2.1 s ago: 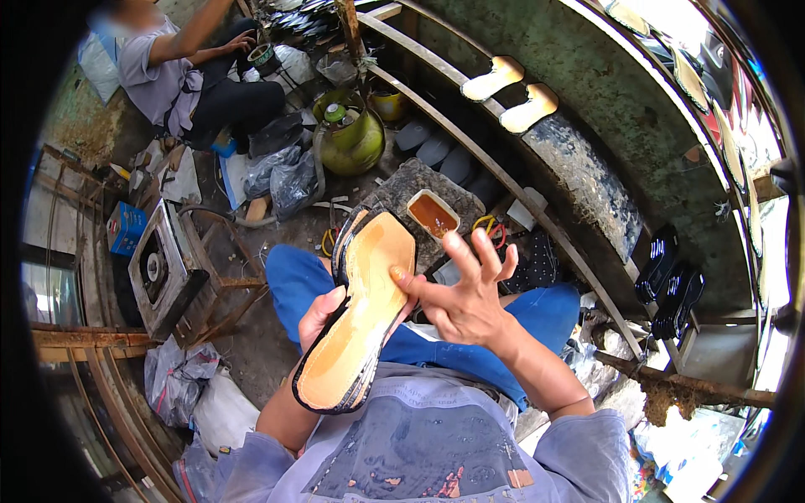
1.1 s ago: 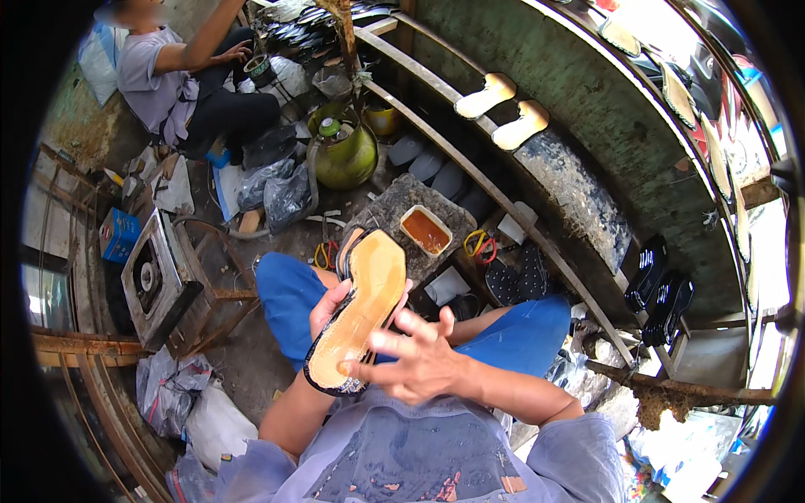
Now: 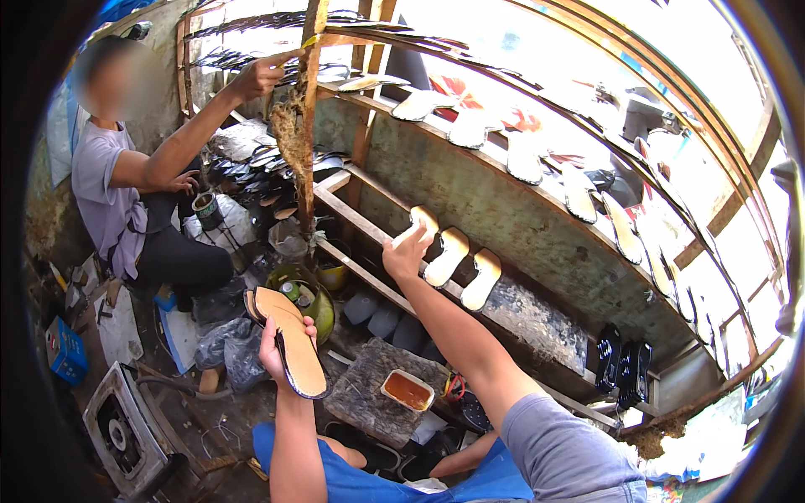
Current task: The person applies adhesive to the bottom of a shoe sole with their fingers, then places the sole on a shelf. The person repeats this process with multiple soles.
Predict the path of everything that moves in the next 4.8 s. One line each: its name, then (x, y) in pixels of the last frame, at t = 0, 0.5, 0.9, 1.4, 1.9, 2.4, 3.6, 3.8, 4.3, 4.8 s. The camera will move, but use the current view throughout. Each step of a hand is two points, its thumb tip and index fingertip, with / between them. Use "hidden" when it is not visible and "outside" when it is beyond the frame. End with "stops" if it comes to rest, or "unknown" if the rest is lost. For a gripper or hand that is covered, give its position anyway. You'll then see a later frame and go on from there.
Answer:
tan sole with black edge: (292, 342) (300, 342) (363, 441) outside outside outside (411, 501) (418, 502) (401, 490) outside
left hand: (267, 318)/(290, 307) (281, 317)/(305, 305) (348, 421)/(388, 416) outside/(384, 496) (372, 502)/(420, 480) outside/(433, 486) (365, 486)/(410, 462) (383, 492)/(425, 467) (375, 476)/(413, 459) (327, 492)/(362, 473)
right hand: (387, 241)/(423, 221) (364, 256)/(409, 230) (427, 388)/(434, 369) (420, 382)/(421, 375) (447, 398)/(444, 404) (444, 474)/(419, 457) (439, 497)/(412, 497) outside outside (419, 395)/(416, 389)

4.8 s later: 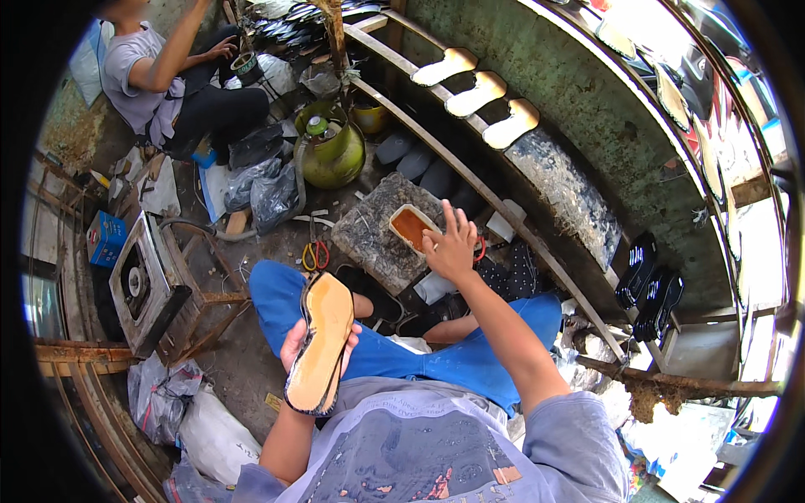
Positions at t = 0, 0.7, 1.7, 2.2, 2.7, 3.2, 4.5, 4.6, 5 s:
tan sole with black edge: (321, 342) (334, 333) (342, 334) (347, 335) (348, 324) (360, 322) (364, 88) (389, 53) (424, 45)
tan sole with black edge: hidden hidden hidden hidden hidden hidden (319, 153) (313, 142) (314, 138)
left hand: (294, 317)/(336, 304) (311, 317)/(363, 293) (316, 315)/(367, 290) (323, 319)/(372, 290) (327, 300)/(373, 279) (340, 293)/(381, 280) (300, 129)/(307, 120) (290, 124)/(300, 113) (293, 119)/(299, 109)
right hand: (427, 239)/(426, 234) (425, 239)/(430, 248) (388, 363)/(360, 349) (410, 314)/(383, 299) (378, 381)/(344, 376) (385, 376)/(351, 379) (342, 128)/(397, 77) (364, 78)/(408, 38) (388, 54)/(430, 40)

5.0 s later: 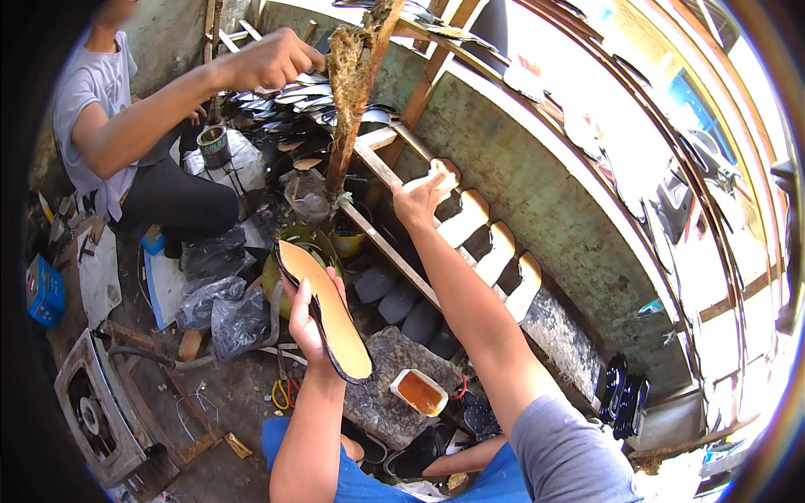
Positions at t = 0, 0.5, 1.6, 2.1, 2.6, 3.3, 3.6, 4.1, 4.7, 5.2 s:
tan sole with black edge: (327, 311) (310, 319) outside outside outside outside outside (402, 502) outside outside
left hand: (300, 282)/(303, 262) (284, 290)/(291, 271) outside/(428, 487) outside/(446, 496) outside/(441, 494) outside/(450, 486) outside/(442, 479) (388, 490)/(409, 471) outside/(379, 483) outside/(405, 485)
right hand: (395, 185)/(441, 174) (391, 317)/(415, 285) (451, 414)/(451, 412) outside/(457, 495) (483, 497)/(460, 482) outside outside outside (426, 386)/(423, 380) (463, 413)/(459, 416)

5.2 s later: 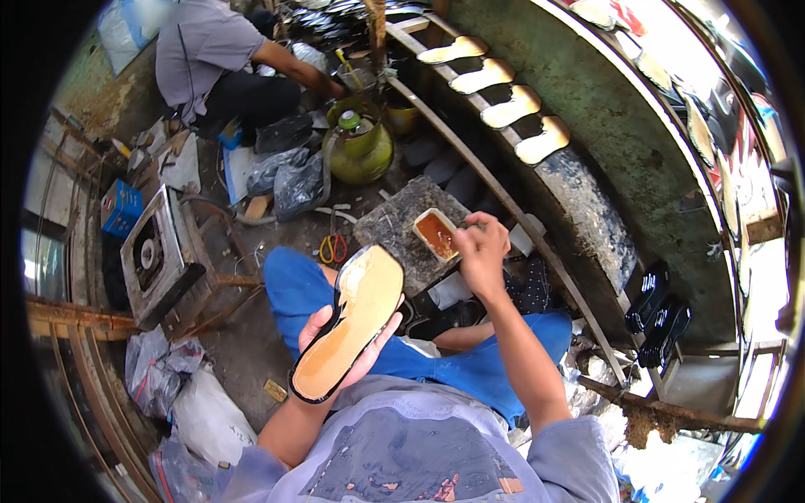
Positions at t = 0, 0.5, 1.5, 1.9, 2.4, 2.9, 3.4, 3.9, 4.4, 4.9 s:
tan sole with black edge: (351, 323) (359, 329) (366, 325) (369, 321) (363, 316) (357, 291) (332, 141) (411, 23) (408, 15) (408, 15)
left hand: (330, 308)/(371, 279) (326, 313)/(369, 278) (340, 308)/(388, 289) (345, 296)/(387, 282) (341, 291)/(377, 269) (340, 270)/(377, 256) (313, 142)/(307, 112) (297, 118)/(313, 109) (301, 115)/(319, 106) (359, 191)/(378, 186)
right hand: (459, 240)/(460, 249) (430, 319)/(409, 299) (426, 311)/(405, 291) (396, 357)/(366, 346) (405, 346)/(376, 336) (376, 362)/(350, 352) (329, 204)/(388, 139) (404, 33)/(443, 17) (396, 101)/(431, 71) (628, 277)/(665, 276)

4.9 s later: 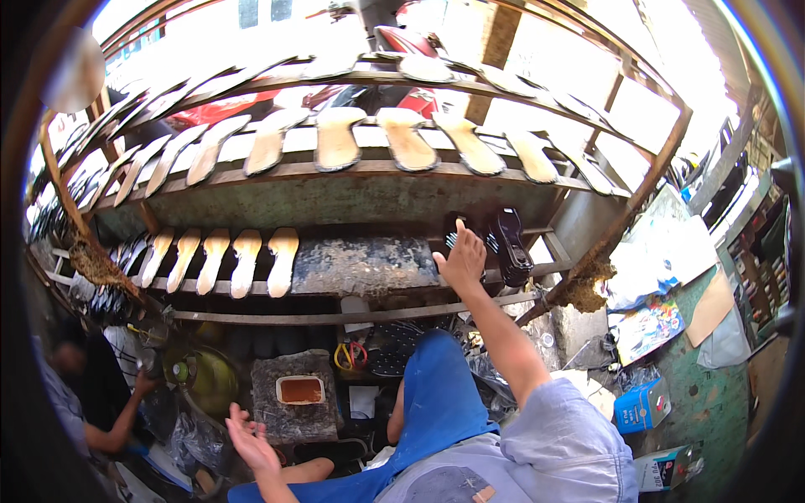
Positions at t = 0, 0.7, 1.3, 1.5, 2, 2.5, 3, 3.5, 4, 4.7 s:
stack of black and tan soles: (458, 241) (335, 419) (323, 479) outside (322, 499) (312, 494) (310, 490) (311, 489) stops
tan sole with black edge: hidden hidden hidden (286, 500) (322, 498) (315, 491) (317, 488) (319, 487) (318, 485) (317, 480)
left hand: (227, 421)/(235, 404) (316, 450)/(320, 417) (357, 481)/(321, 459) outside/(284, 482) outside/(310, 472) outside/(322, 478) outside/(331, 485) (296, 502)/(335, 482) (266, 499)/(301, 456) (276, 483)/(293, 450)
right hand: (436, 259)/(456, 224) (344, 425)/(352, 350) (287, 461)/(275, 403) (291, 390)/(287, 384) (308, 384)/(312, 377) (305, 396)/(301, 404) (313, 459)/(285, 453) (311, 454)/(289, 458) (340, 485)/(320, 493) (355, 501)/outside

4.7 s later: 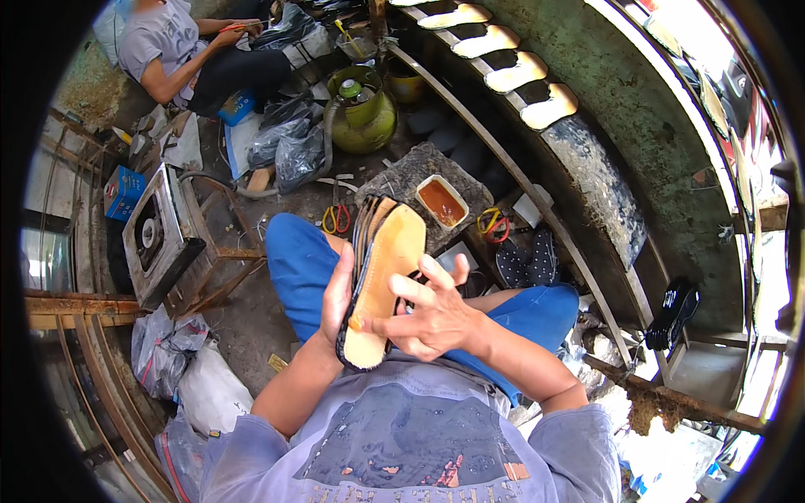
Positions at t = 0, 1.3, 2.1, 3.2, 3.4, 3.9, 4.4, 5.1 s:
stack of black and tan soles: (376, 283) (349, 293) (353, 292) (355, 296) (356, 300) (366, 266) (354, 222) (319, 91)
tan sole with black edge: (382, 285) (352, 293) (357, 295) (360, 300) (360, 304) (370, 271) (357, 223) (345, 81)
left hand: (344, 248)/(398, 240) (305, 284)/(355, 274) (308, 284)/(368, 275) (329, 274)/(379, 276) (329, 275)/(379, 273) (344, 237)/(398, 233) (326, 192)/(373, 181) (320, 77)/(308, 78)
right hand: (388, 338)/(364, 331) (445, 269)/(427, 243) (418, 298)/(395, 271) (406, 301)/(374, 286) (404, 315)/(368, 307) (416, 284)/(383, 273) (387, 285)/(352, 273) (350, 111)/(394, 74)

